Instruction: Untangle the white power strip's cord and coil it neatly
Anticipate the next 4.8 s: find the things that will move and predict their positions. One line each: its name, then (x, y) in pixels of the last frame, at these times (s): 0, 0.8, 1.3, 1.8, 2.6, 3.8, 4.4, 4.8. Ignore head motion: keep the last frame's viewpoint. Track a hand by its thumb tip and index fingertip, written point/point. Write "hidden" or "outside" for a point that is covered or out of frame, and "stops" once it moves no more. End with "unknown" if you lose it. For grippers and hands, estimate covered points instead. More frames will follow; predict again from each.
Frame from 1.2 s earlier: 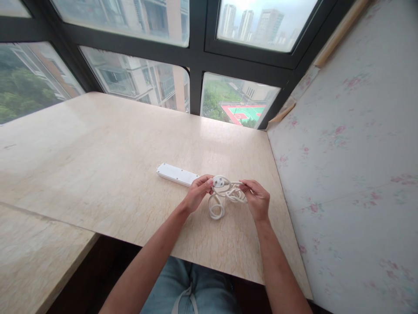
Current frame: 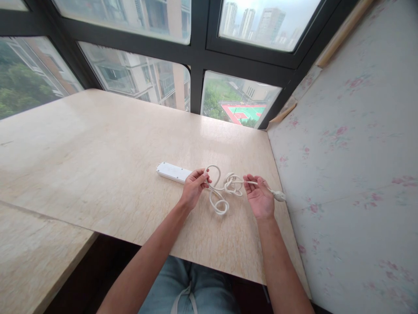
white power strip with cord: (217, 189) (219, 195) (227, 190) (225, 189) (223, 186) (222, 189) (221, 187) (222, 186)
left hand: (209, 174)/(208, 171) (210, 182)/(214, 179) (228, 196)/(229, 197) (223, 194)/(220, 197) (215, 181)/(217, 185) (220, 188)/(221, 194) (206, 174)/(209, 181) (215, 181)/(216, 174)
right hand: (258, 179)/(257, 178) (287, 183)/(274, 181) (279, 182)/(267, 182) (258, 182)/(249, 182) (234, 189)/(233, 182) (229, 192)/(228, 187) (234, 187)/(236, 185) (233, 186)/(233, 184)

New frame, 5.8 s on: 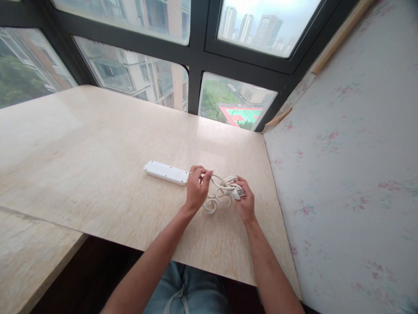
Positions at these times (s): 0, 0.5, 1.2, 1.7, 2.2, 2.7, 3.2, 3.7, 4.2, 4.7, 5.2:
white power strip with cord: (219, 188) (217, 187) (211, 195) (214, 196) (214, 194) (213, 189) (210, 190) (205, 189) (205, 189) (207, 191) (197, 183)
left hand: (212, 171)/(209, 177) (201, 170)/(202, 177) (202, 172)/(205, 176) (211, 175)/(209, 173) (213, 185)/(216, 178) (205, 175)/(205, 177) (180, 164)/(185, 171) (234, 221)/(237, 225) (242, 225)/(247, 244) (197, 192)/(199, 178) (175, 181)/(179, 176)
right hand: (229, 190)/(231, 185) (233, 188)/(233, 188) (217, 212)/(223, 200) (217, 209)/(223, 201) (221, 202)/(225, 198) (225, 197)/(224, 193) (247, 183)/(248, 183) (255, 183)/(257, 177) (263, 187)/(264, 174) (268, 188)/(268, 176) (272, 193)/(276, 184)

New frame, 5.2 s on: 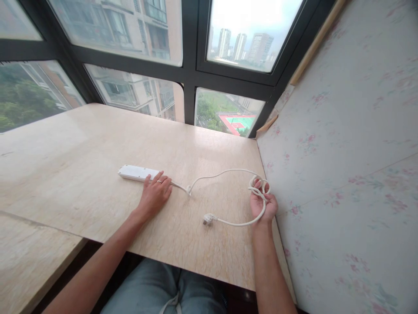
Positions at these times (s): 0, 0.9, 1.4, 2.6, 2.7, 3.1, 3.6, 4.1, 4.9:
white power strip with cord: (191, 188) (215, 190) (214, 183) (192, 165) (191, 164) (196, 165) (200, 168) (205, 172) (208, 179)
left hand: (170, 187)/(174, 182) (207, 189)/(215, 178) (212, 183)/(212, 177) (193, 165)/(187, 162) (191, 163)/(185, 162) (192, 166)/(190, 165) (194, 167)/(198, 164) (199, 172)/(203, 167) (202, 182)/(208, 176)
right hand: (263, 195)/(266, 186) (221, 200)/(221, 182) (221, 193)/(227, 181) (227, 197)/(225, 193) (225, 201)/(222, 202) (236, 187)/(235, 181) (233, 191)/(232, 182) (233, 189)/(233, 184) (233, 192)/(229, 191)

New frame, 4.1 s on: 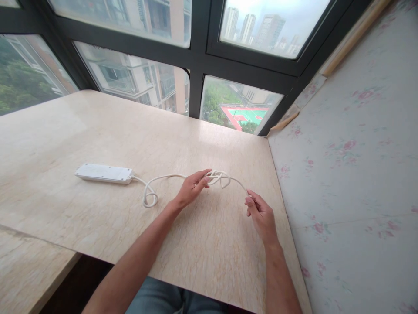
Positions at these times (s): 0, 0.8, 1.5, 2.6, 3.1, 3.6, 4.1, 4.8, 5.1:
white power strip with cord: (214, 177) (217, 185) (220, 188) (228, 197) (225, 192) (229, 194) (215, 186) (227, 193) (228, 192)
left hand: (208, 178)/(212, 170) (210, 187)/(217, 182) (212, 189)/(218, 184) (225, 202)/(225, 202) (217, 186)/(216, 189) (227, 201)/(230, 194) (203, 175)/(204, 175) (227, 201)/(221, 205) (226, 198)/(222, 198)
right hand: (247, 198)/(246, 191) (246, 201)/(241, 199) (245, 203)/(239, 200) (230, 203)/(233, 192) (241, 201)/(239, 204) (237, 202)/(234, 202) (238, 201)/(236, 197) (237, 199)/(235, 197) (239, 197)/(240, 190)

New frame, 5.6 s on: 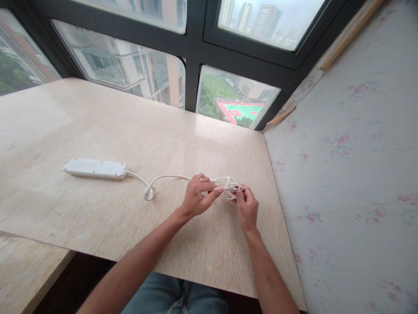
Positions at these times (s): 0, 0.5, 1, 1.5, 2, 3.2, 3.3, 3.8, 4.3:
white power strip with cord: (225, 185) (221, 184) (220, 184) (221, 185) (217, 187) (210, 192) (209, 193) (215, 184) (222, 193)
left hand: (223, 189)/(220, 195) (216, 189)/(201, 198) (212, 191)/(195, 193) (214, 193)/(213, 200) (202, 177)/(189, 188) (189, 158)/(193, 167) (192, 161)/(193, 170) (201, 169)/(195, 180) (219, 201)/(215, 199)
right hand: (239, 188)/(237, 184) (236, 190)/(234, 187) (236, 190)/(235, 187) (236, 189)/(236, 189) (241, 188)/(244, 185) (244, 193)/(243, 192) (242, 194)/(241, 193) (261, 187)/(260, 187) (241, 192)/(238, 186)

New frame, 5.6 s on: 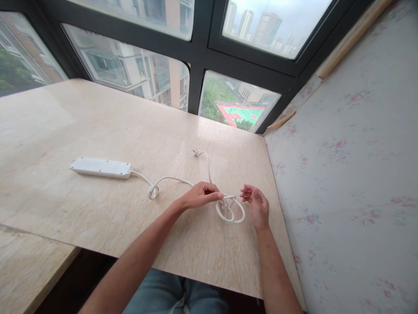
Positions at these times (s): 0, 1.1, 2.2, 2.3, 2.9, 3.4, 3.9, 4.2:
white power strip with cord: (224, 201) (214, 184) (206, 167) (206, 167) (201, 181) (195, 179) (198, 175) (196, 173)
left hand: (223, 195)/(217, 203) (211, 179)/(215, 179) (160, 154)/(161, 152) (155, 154)/(156, 152) (183, 169)/(194, 160) (171, 170)/(179, 170) (184, 181)/(197, 167) (212, 192)/(221, 182)
right hand: (255, 188)/(245, 187) (241, 223)/(241, 224) (307, 197)/(311, 203) (300, 196)/(304, 201) (256, 193)/(255, 189) (253, 184)/(253, 181) (247, 167)/(248, 167) (244, 161)/(245, 160)

